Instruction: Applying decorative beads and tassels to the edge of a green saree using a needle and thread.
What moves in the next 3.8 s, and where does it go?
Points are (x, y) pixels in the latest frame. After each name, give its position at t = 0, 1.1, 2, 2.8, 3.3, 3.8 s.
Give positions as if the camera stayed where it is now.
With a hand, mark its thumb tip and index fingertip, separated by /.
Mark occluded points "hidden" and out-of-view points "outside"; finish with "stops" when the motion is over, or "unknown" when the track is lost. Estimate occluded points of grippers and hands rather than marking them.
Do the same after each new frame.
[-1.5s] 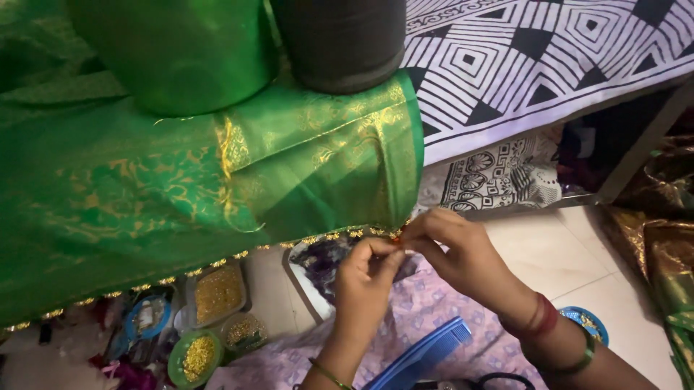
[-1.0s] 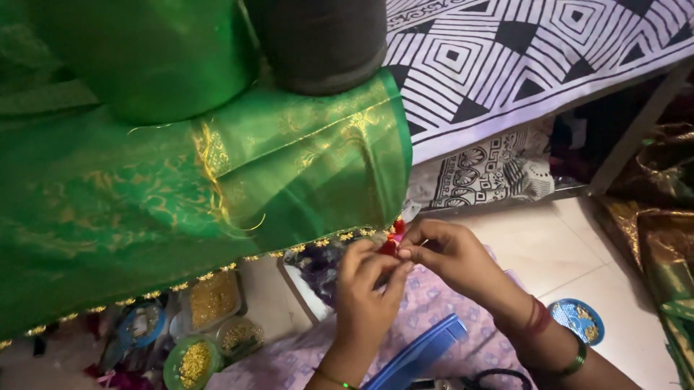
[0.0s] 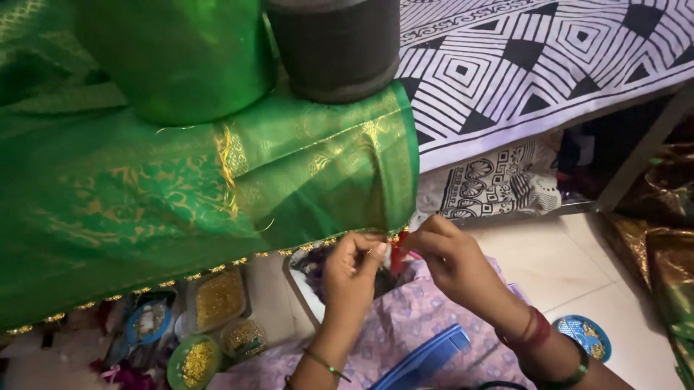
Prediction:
red silk thread bundle: (397, 258) (392, 284) (390, 283) (394, 255) (385, 234) (385, 236)
black-handled scissors: (490, 387) (490, 387) (490, 387) (490, 387) (498, 372) (503, 363)
left hand: (382, 243)/(379, 247) (380, 258)/(375, 253) (395, 262)/(391, 257) (398, 259)/(394, 259) (386, 236)/(382, 236) (375, 241)/(371, 242)
right hand: (427, 253)/(401, 244) (390, 265)/(378, 245) (408, 268)/(407, 250) (426, 312)/(422, 306) unknown

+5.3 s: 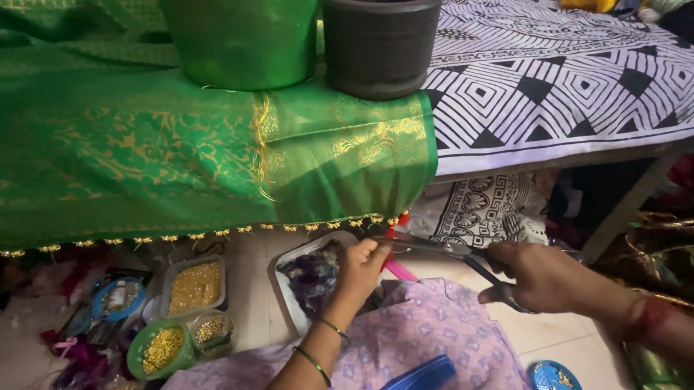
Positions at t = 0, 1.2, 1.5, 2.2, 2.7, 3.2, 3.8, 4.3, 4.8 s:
red silk thread bundle: (387, 251) (399, 300) (393, 298) (469, 269) (514, 301) (439, 305) (424, 304) (403, 283) hidden
left hand: (388, 247)/(393, 249) (408, 274)/(418, 276) (401, 273)/(414, 276) (396, 241)/(382, 221) (405, 214)/(406, 219) (374, 224)/(379, 225) (383, 238)/(384, 232) (381, 237)/(379, 227) (382, 236)/(380, 235)
right hand: (476, 303)/(490, 264) outside/(446, 362) (412, 364)/(397, 341) (487, 262)/(477, 251) (524, 294)/(518, 283) (436, 283)/(429, 270) (412, 271)/(409, 260) (410, 269)/(406, 256) (395, 245)/(390, 231)

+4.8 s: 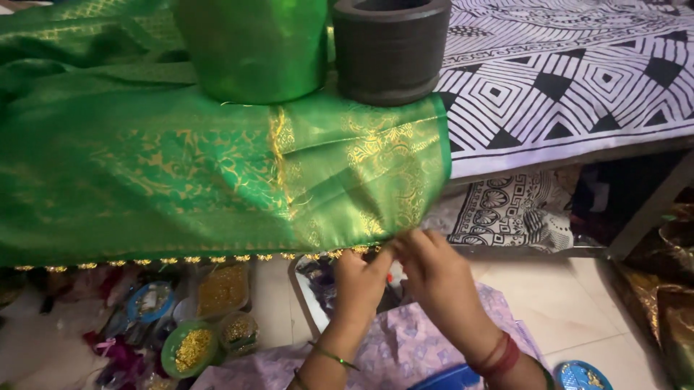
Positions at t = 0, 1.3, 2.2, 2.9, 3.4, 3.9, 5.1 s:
red silk thread bundle: hidden (435, 235) (418, 274) (408, 280) (413, 272) (418, 272) (403, 259)
left hand: (392, 243)/(391, 242) (407, 259)/(414, 255) (403, 265)/(407, 262) (395, 266)/(395, 261) (403, 242)/(411, 242) (394, 253)/(402, 254) (398, 258)/(408, 262)
right hand: (405, 253)/(399, 239) (501, 187)/(501, 177) (462, 312)/(455, 304) (413, 262)/(401, 271) (427, 285)/(414, 301) (439, 291)/(429, 308) (423, 246)/(410, 244)

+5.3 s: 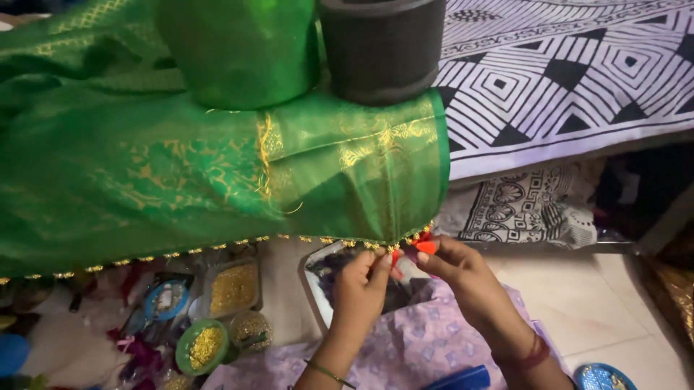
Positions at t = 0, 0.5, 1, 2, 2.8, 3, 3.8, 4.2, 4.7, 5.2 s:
red silk thread bundle: (412, 253) (400, 270) (398, 263) (399, 254) (402, 259) (397, 258) (400, 266) (409, 261) (407, 278) (416, 249)
blue plastic comb: (460, 380) (460, 380) (460, 380) (460, 258) (426, 383) stops
left hand: (387, 255)/(397, 259) (381, 268)/(378, 261) (392, 241)/(401, 246) (391, 243)/(393, 252) (396, 259)/(403, 268) (394, 264)/(402, 268) (387, 256)/(393, 258) (402, 257)/(404, 262) (391, 264)/(386, 258) (407, 244)/(417, 247)
right hand: (418, 256)/(407, 250) (402, 253)/(393, 264) (418, 302)/(417, 284) (468, 269)/(439, 253) (438, 342)/(427, 304) (419, 247)/(404, 242) (408, 257)/(398, 268) (415, 270)/(419, 264) (409, 250)/(399, 266) (426, 268)/(420, 269)

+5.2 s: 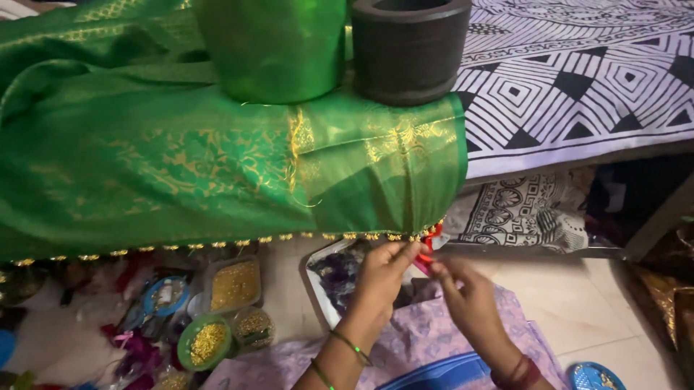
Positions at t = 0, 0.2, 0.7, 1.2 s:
red silk thread bundle: (426, 251) (424, 253) (417, 258) (410, 264)
left hand: (418, 246)/(427, 249) (415, 246)/(421, 248) (411, 247)/(417, 251) (395, 246)/(404, 250)
right hand: (435, 269)/(429, 271) (398, 240)/(402, 222) (396, 265)/(391, 250) (678, 277)/(676, 274)

